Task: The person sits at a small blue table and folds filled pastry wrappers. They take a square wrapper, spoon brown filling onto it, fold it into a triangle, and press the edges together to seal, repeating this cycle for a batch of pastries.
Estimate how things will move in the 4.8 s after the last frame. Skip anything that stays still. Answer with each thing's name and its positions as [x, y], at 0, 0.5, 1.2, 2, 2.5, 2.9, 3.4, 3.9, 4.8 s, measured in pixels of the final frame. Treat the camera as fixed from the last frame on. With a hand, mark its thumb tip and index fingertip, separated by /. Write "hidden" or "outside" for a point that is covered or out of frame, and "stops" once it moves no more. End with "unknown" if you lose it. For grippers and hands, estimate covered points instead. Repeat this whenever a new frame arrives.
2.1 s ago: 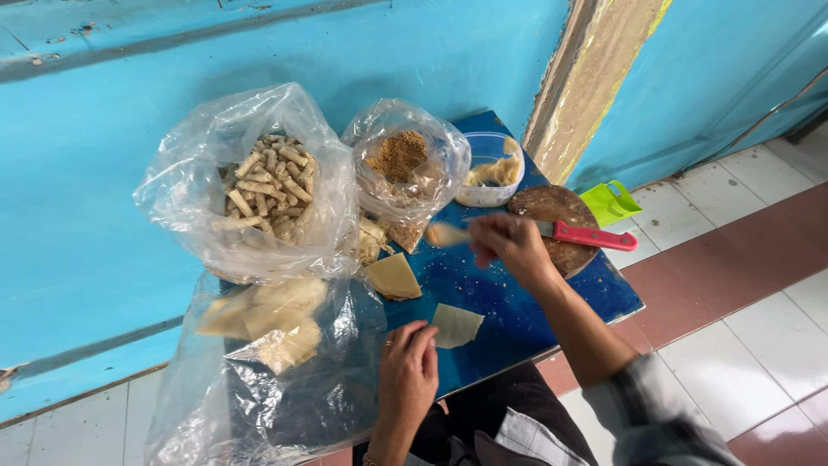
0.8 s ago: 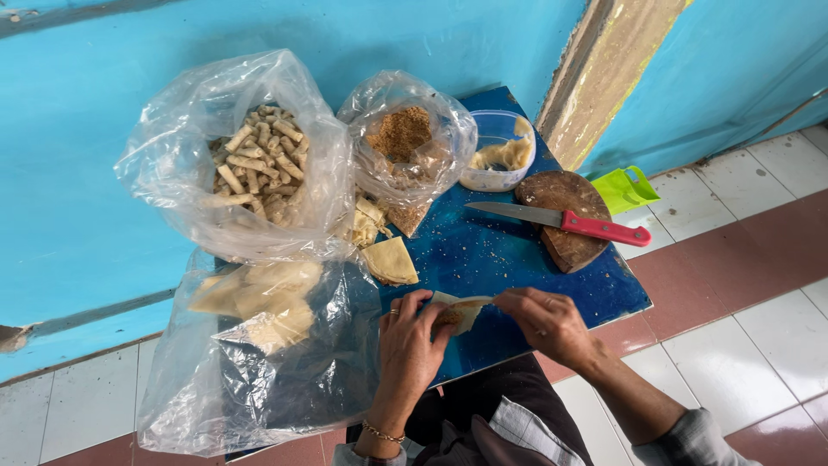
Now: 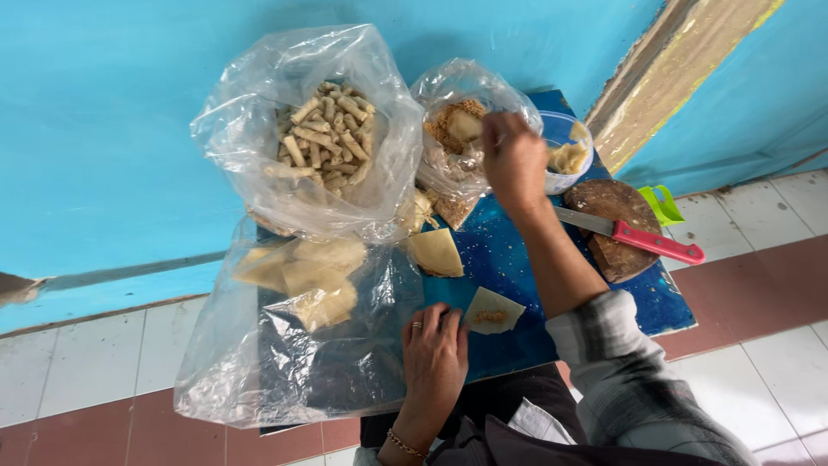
pastry wrapper 1: [493, 312] [493, 312] [493, 312] [493, 312] [493, 312] [487, 307] [488, 307] [485, 303] [478, 305]
left hand: [464, 329]/[456, 312] [461, 321]/[454, 316] [450, 320]/[444, 318] [453, 318]/[448, 317] [454, 318]/[448, 318] [454, 318]/[446, 318] [458, 314]/[454, 315] [470, 320]/[465, 305] [460, 303]/[455, 302]
right hand: [488, 121]/[483, 120] [495, 249]/[496, 247] [525, 194]/[527, 178] [504, 301]/[466, 292] [500, 303]/[469, 295] [502, 314]/[508, 300] [495, 314]/[503, 297] [485, 322]/[488, 297] [469, 305]/[470, 293]

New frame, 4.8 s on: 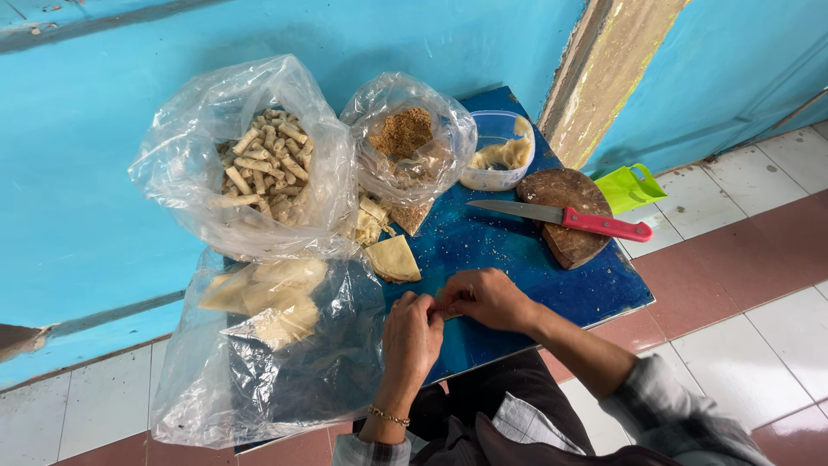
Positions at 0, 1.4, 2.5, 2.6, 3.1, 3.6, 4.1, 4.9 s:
pastry wrapper 1: [442, 312] [443, 301] [439, 300] [439, 300] [433, 293] [430, 284] [374, 253] hidden
left hand: [439, 311]/[434, 310] [437, 309]/[439, 298] [435, 308]/[438, 298] [436, 310]/[436, 301] [436, 302]/[433, 290] [428, 276]/[427, 283] [386, 278]/[394, 263] [373, 281]/[379, 258]
right hand: [446, 312]/[447, 299] [447, 308]/[450, 295] [450, 309]/[446, 294] [450, 306]/[447, 296] [452, 303]/[439, 286] [443, 289]/[437, 279] [386, 263]/[374, 235] [366, 231]/[354, 212]

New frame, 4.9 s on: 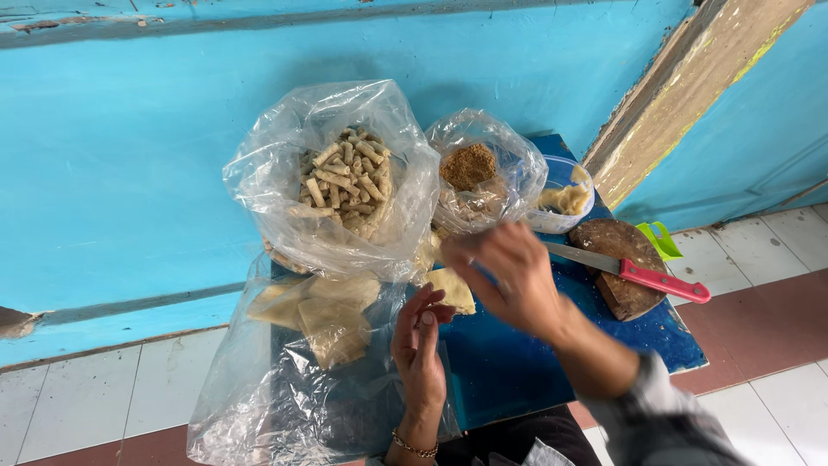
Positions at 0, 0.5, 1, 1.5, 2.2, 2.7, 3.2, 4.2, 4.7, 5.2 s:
pastry wrapper 2: hidden [443, 287] [441, 286] [439, 284] [494, 296] [510, 358] stops
left hand: [429, 314]/[433, 292] [395, 320]/[402, 303] [428, 304]/[432, 299] [447, 312]/[445, 294] [445, 311]/[438, 295] [479, 375]/[473, 358] [489, 387]/[479, 381] [483, 388]/[480, 373] stops
right hand: [444, 265]/[439, 245] [451, 310]/[449, 289] [444, 291]/[447, 288] [445, 279]/[444, 271] [501, 316]/[493, 311] [534, 347]/[522, 338] [519, 245]/[525, 208] [559, 310]/[535, 290] [527, 360]/[495, 337] [522, 343]/[491, 319]

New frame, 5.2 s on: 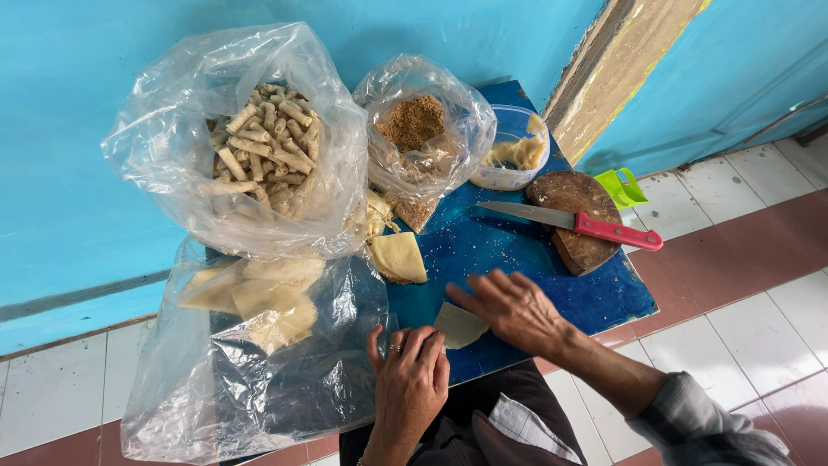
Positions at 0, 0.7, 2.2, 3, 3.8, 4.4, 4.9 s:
small plastic spoon: hidden hidden [468, 274] [471, 313] [447, 179] [419, 132] [419, 132]
left hand: [442, 351]/[439, 338] [442, 350]/[442, 342] [422, 322]/[424, 304] [441, 349]/[443, 326] [432, 342]/[421, 333] [431, 336]/[424, 336] [436, 333]/[432, 323]
right hand: [480, 305]/[448, 284] [459, 186]/[449, 164] [501, 269]/[491, 274] [500, 312]/[495, 302] [500, 185]/[486, 198] [479, 325]/[488, 311] [463, 328]/[467, 306]

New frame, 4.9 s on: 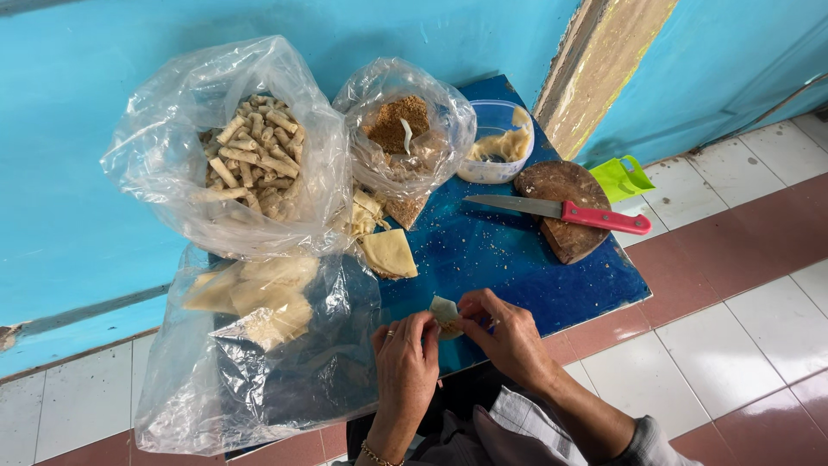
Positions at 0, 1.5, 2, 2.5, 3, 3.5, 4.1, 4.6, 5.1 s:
pastry wrapper 2: [446, 317] [441, 310] [437, 306] [440, 307] [441, 305] [432, 297] [286, 64] hidden hidden
left hand: [435, 330]/[431, 320] [439, 327]/[436, 318] [433, 311]/[431, 310] [437, 316]/[439, 309] [438, 313]/[437, 308] [427, 296]/[429, 283] [398, 274]/[408, 267] [391, 274]/[399, 264] [381, 275]/[389, 263]
right hand: [462, 324]/[465, 302] [444, 320]/[444, 310] [447, 324]/[444, 312] [449, 319]/[452, 312] [452, 320]/[445, 305] [454, 319]/[445, 295] [373, 108]/[358, 76] [408, 258]/[410, 249] [402, 256]/[407, 245]

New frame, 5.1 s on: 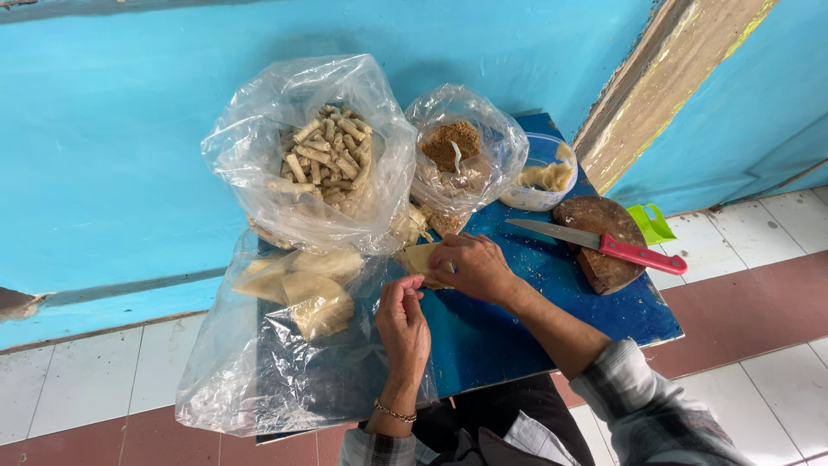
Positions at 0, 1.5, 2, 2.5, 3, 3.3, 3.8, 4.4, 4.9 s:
pastry wrapper 3: [419, 260] [430, 270] [451, 306] [466, 315] [471, 328] [468, 327] [475, 341] [491, 329] [485, 347]
pastry wrapper 4: hidden [426, 269] [447, 309] [462, 317] [466, 330] [463, 330] [462, 337] [423, 315] [457, 330]
left hand: [412, 289]/[422, 279] [408, 273]/[415, 268] [439, 318]/[435, 310] [456, 336]/[456, 330] [458, 339]/[459, 340] [457, 342]/[453, 341] [454, 326]/[443, 320] [422, 310]/[411, 293] [456, 327]/[449, 301]
right hand: [433, 274]/[438, 264] [435, 302]/[429, 276] [453, 324]/[449, 311] [468, 342]/[467, 326] [471, 353]/[473, 337] [478, 334]/[472, 333] [498, 322]/[492, 323] [476, 356]/[480, 343] [473, 320]/[459, 314]

